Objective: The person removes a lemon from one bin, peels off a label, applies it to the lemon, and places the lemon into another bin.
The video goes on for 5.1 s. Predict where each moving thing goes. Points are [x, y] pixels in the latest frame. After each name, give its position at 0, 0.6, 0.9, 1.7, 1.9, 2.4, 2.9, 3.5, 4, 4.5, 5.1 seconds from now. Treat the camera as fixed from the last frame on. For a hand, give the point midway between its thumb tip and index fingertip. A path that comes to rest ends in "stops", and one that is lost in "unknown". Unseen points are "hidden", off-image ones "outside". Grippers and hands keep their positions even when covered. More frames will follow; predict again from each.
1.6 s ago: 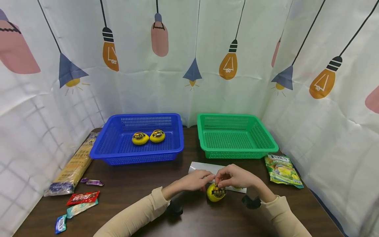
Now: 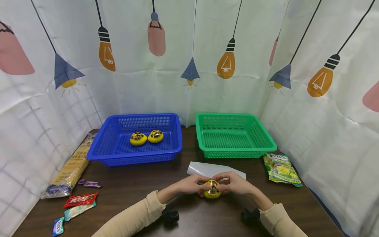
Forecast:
yellow lemon: [212, 189] [211, 187] [211, 188] [210, 190] [210, 190] [208, 191] [200, 181] [167, 126] [128, 120] [124, 135] [122, 141]
black and gold label sticker: [213, 188] [209, 185] [209, 186] [210, 187] [210, 187] [207, 189] [198, 178] [164, 124] [126, 118] [123, 133] [121, 138]
left hand: [208, 187] [210, 192] [209, 192] [207, 196] [206, 194] [203, 195] [194, 183] [160, 128] [122, 120] [113, 137] [117, 137]
right hand: [207, 186] [205, 183] [204, 183] [205, 183] [206, 181] [206, 169] [200, 164] [180, 146] [175, 143] stops

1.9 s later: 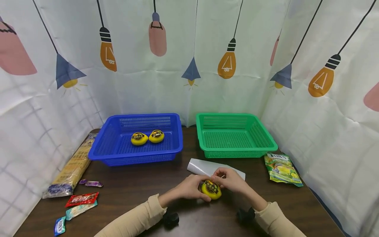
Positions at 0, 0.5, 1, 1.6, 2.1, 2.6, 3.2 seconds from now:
yellow lemon: [211, 190] [209, 191] [201, 180] [168, 126] [129, 120] [125, 135] [123, 141]
black and gold label sticker: [211, 187] [208, 188] [199, 178] [165, 124] [128, 118] [124, 133] [122, 138]
left hand: [207, 194] [204, 195] [195, 182] [161, 127] [123, 120] [114, 137] [118, 137]
right hand: [207, 181] [207, 169] [201, 164] [181, 146] [176, 143] stops

